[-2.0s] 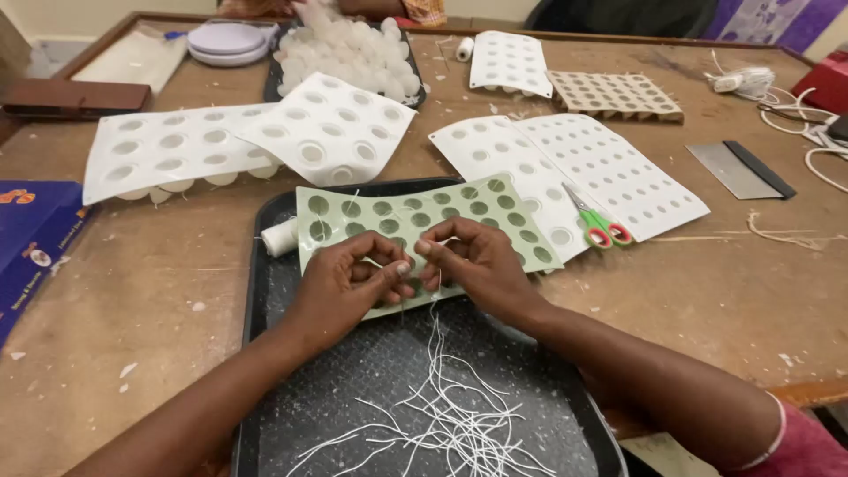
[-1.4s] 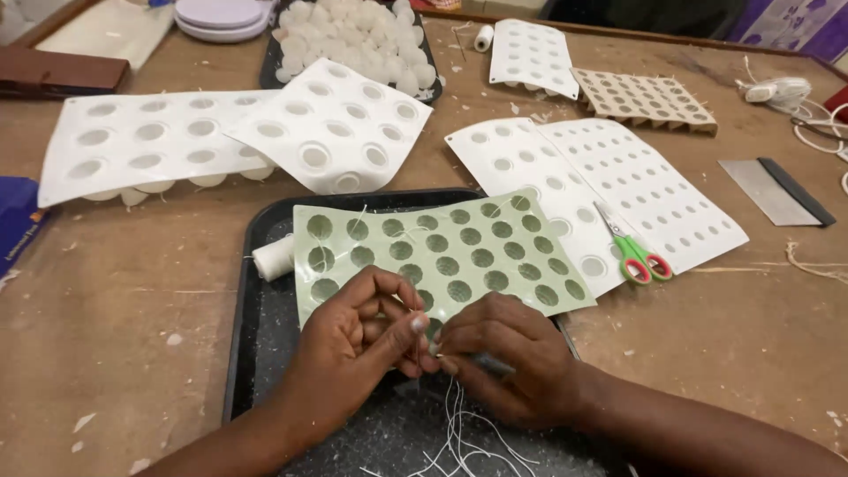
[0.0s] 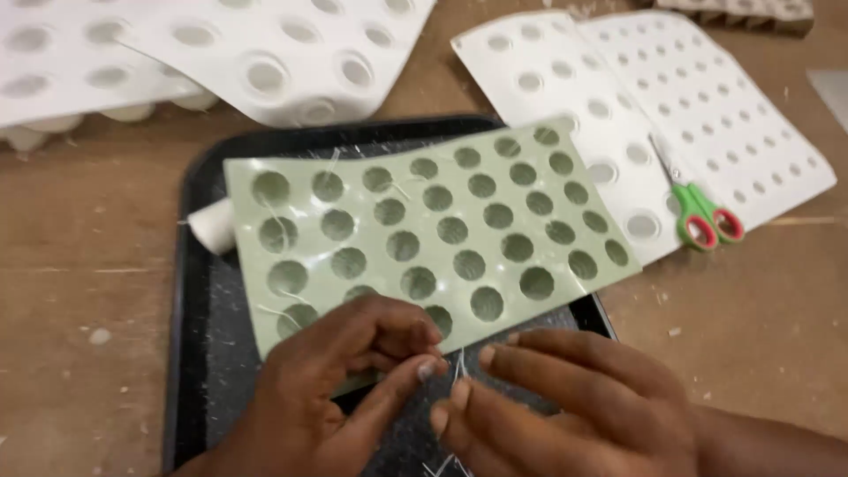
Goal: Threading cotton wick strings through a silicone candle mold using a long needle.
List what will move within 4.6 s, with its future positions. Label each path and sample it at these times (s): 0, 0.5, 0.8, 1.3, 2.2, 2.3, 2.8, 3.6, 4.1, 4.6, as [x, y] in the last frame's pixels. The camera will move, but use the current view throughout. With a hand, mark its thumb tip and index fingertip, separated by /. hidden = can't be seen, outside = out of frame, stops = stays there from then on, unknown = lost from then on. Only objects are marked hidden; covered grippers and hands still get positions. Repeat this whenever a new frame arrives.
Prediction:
long metal needle: hidden hidden hidden [407, 362] [405, 356] [403, 359] [406, 354] [414, 357] [423, 337] [400, 312]
white cotton wick string: hidden outside [545, 432] [418, 297] [411, 318] [413, 319] [402, 316] [422, 318] hidden hidden
left hand: [426, 375]/[432, 342] [418, 355]/[424, 323] [444, 378]/[439, 349] [405, 345]/[395, 307] [403, 327]/[382, 307] [401, 330]/[379, 313] [410, 336]/[392, 320] [414, 342]/[400, 327] [399, 320]/[411, 291] [399, 330]/[426, 307]
right hand: [446, 405]/[438, 415] [630, 475]/[620, 455] [493, 427]/[486, 405] [438, 307]/[435, 293] [428, 325]/[419, 303] [427, 334]/[415, 309] [437, 328]/[421, 304] [435, 330]/[438, 322] [455, 316]/[457, 308] [439, 327]/[434, 311]

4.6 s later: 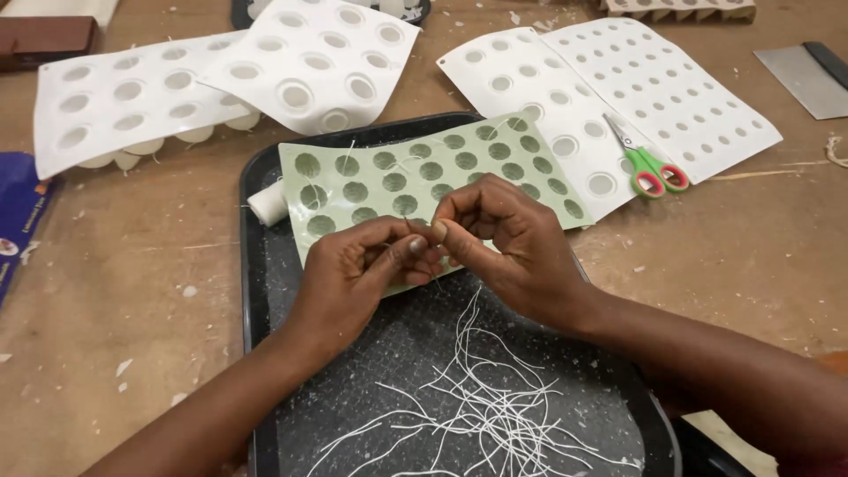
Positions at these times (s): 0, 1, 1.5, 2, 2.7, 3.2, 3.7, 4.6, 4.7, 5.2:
long metal needle: [416, 236] hidden hidden hidden hidden [392, 263] [383, 253] [382, 228] [381, 225] [382, 236]
left hand: [416, 246]/[435, 235] [420, 259]/[437, 238] [419, 259]/[438, 241] [420, 262]/[437, 237] [421, 263]/[436, 240] [427, 271]/[431, 244] [420, 254]/[419, 233] [396, 234]/[395, 225] [392, 229]/[395, 216] [400, 238]/[401, 234]
right hand: [444, 232]/[441, 226] [429, 239]/[435, 229] [429, 240]/[434, 232] [430, 242]/[436, 229] [423, 246]/[422, 229] [430, 248]/[429, 235] [430, 253]/[431, 240] [436, 252]/[433, 222] [435, 255]/[430, 222] [431, 258]/[422, 246]

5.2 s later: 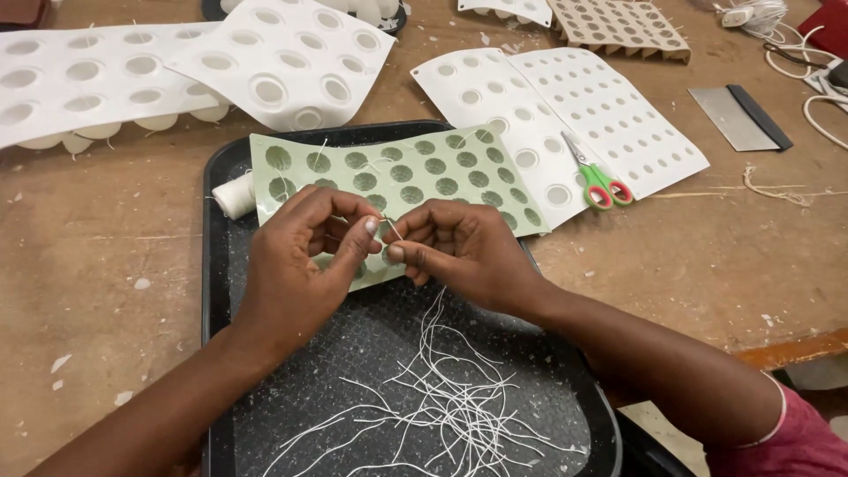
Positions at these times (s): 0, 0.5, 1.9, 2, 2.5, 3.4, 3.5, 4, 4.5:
long metal needle: [355, 225] [409, 211] [455, 210] [448, 211] [423, 231] [380, 267] [377, 265] [375, 284] [380, 291]
white cotton wick string: [395, 232] hidden [424, 200] [423, 209] [418, 254] [407, 336] [406, 337] [458, 340] [453, 349]
left hand: [373, 228]/[374, 225] [344, 211]/[348, 206] [359, 271]/[354, 257] [360, 269]/[351, 253] [354, 235]/[352, 247] [356, 223]/[358, 226] [352, 223]/[356, 226] [366, 259]/[358, 218] [273, 322]/[303, 292]
right hand: [400, 251]/[392, 240] [416, 233]/[412, 222] [441, 196]/[418, 195] [445, 190]/[414, 188] [438, 197]/[427, 185] [386, 290]/[401, 328] [385, 285]/[398, 324] [380, 299]/[399, 334] [389, 313]/[413, 343]

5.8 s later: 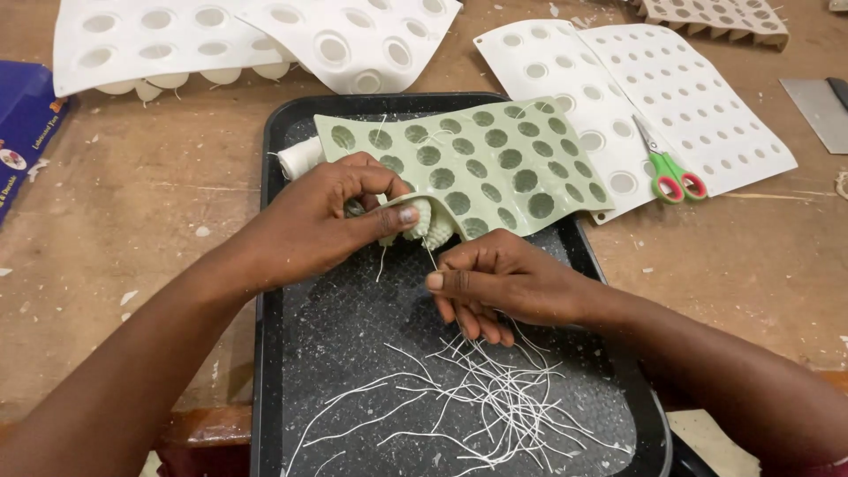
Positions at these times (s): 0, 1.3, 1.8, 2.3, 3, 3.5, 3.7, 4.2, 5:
green silicone candle mold: [461, 170] [474, 168] [475, 170] [475, 173] [496, 174] [496, 170] [493, 169] [490, 169] [487, 177]
long metal needle: [431, 256] [438, 243] [439, 242] [425, 197] [449, 208] [454, 208] [491, 200] [486, 193] [509, 187]
white cotton wick string: [514, 326] [461, 305] [462, 293] [446, 294] [452, 312] [460, 299] [460, 278] [456, 277] [439, 291]
left hand: [412, 223]/[414, 222] [402, 222]/[413, 203] [400, 218]/[409, 186] [410, 245]/[435, 224] [444, 273]/[471, 254] [449, 275]/[478, 250] [439, 267]/[475, 240] [439, 255]/[463, 237] [433, 262]/[463, 248]
right hand: [436, 277]/[453, 316] [455, 260]/[455, 296] [455, 266]/[470, 301] [495, 236]/[485, 248] [480, 238]/[460, 237] [501, 195]/[479, 201] [511, 174]/[489, 185] [481, 212]/[465, 218] [532, 147]/[511, 156]

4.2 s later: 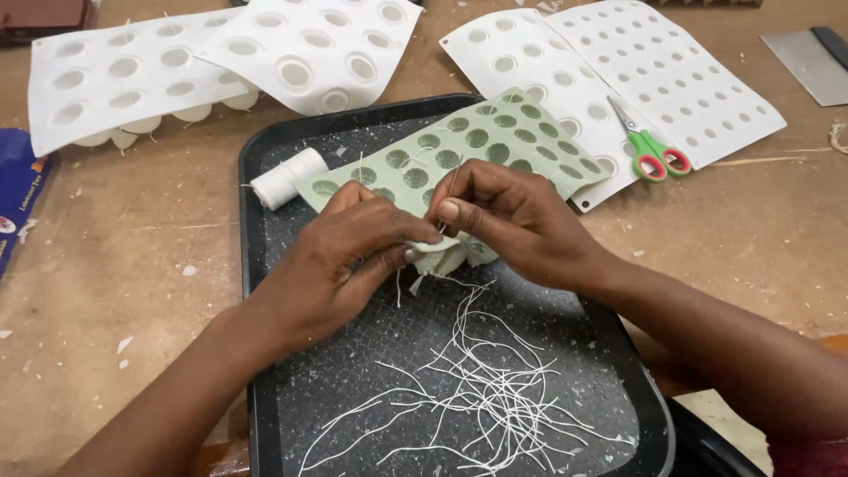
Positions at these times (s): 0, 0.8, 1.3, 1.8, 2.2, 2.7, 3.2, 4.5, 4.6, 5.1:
green silicone candle mold: [450, 170] [450, 178] [455, 173] [454, 172] [475, 170] [443, 216] [447, 186] stops
long metal needle: [450, 193] [474, 184] [435, 215] [446, 175] [464, 144] [451, 176] [439, 206] [433, 212] stops
white cotton wick string: [444, 277] [432, 294] [429, 294] [434, 278] [402, 325] stops
left hand: [412, 260]/[434, 239] [408, 267]/[434, 251] [412, 266]/[441, 251] [399, 256]/[430, 231] [372, 254]/[404, 228] [425, 323]/[404, 281] [414, 294]/[414, 263] [439, 270]/[422, 252] [437, 279]/[419, 261] [388, 282]/[397, 260]
right hand: [447, 213]/[435, 220] [490, 143]/[472, 153] [453, 248]/[436, 242] [453, 206]/[447, 211] [476, 186]/[456, 198] [472, 180]/[459, 172] [465, 215]/[450, 197] [445, 249]/[436, 229] [448, 242]/[436, 227] [459, 233]/[434, 215]

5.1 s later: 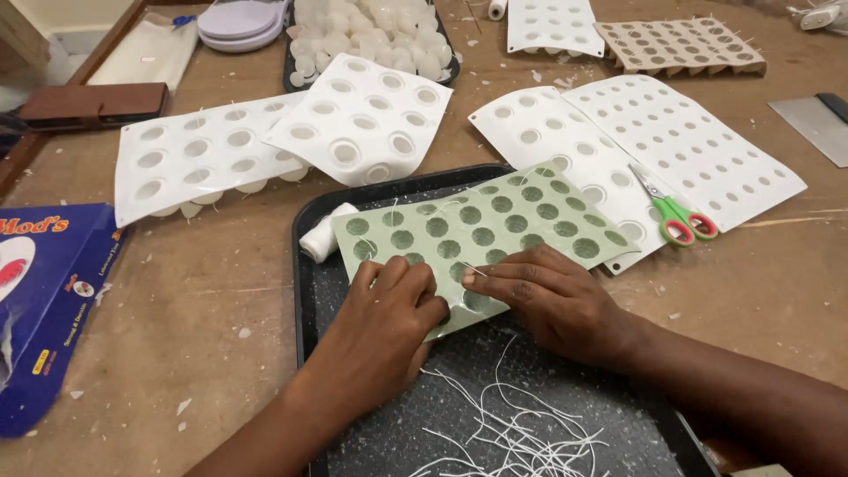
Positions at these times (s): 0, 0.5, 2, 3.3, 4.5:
white cotton wick string: hidden hidden [486, 301] [471, 295] [466, 297]
left hand: [423, 338]/[433, 316] [450, 348]/[439, 324] [441, 299]/[459, 285] [455, 307]/[451, 275] [460, 302]/[448, 265]
right hand: [496, 293]/[474, 276] [485, 447]/[463, 406] [497, 325]/[490, 311] [501, 319]/[464, 233] [480, 309]/[469, 290]

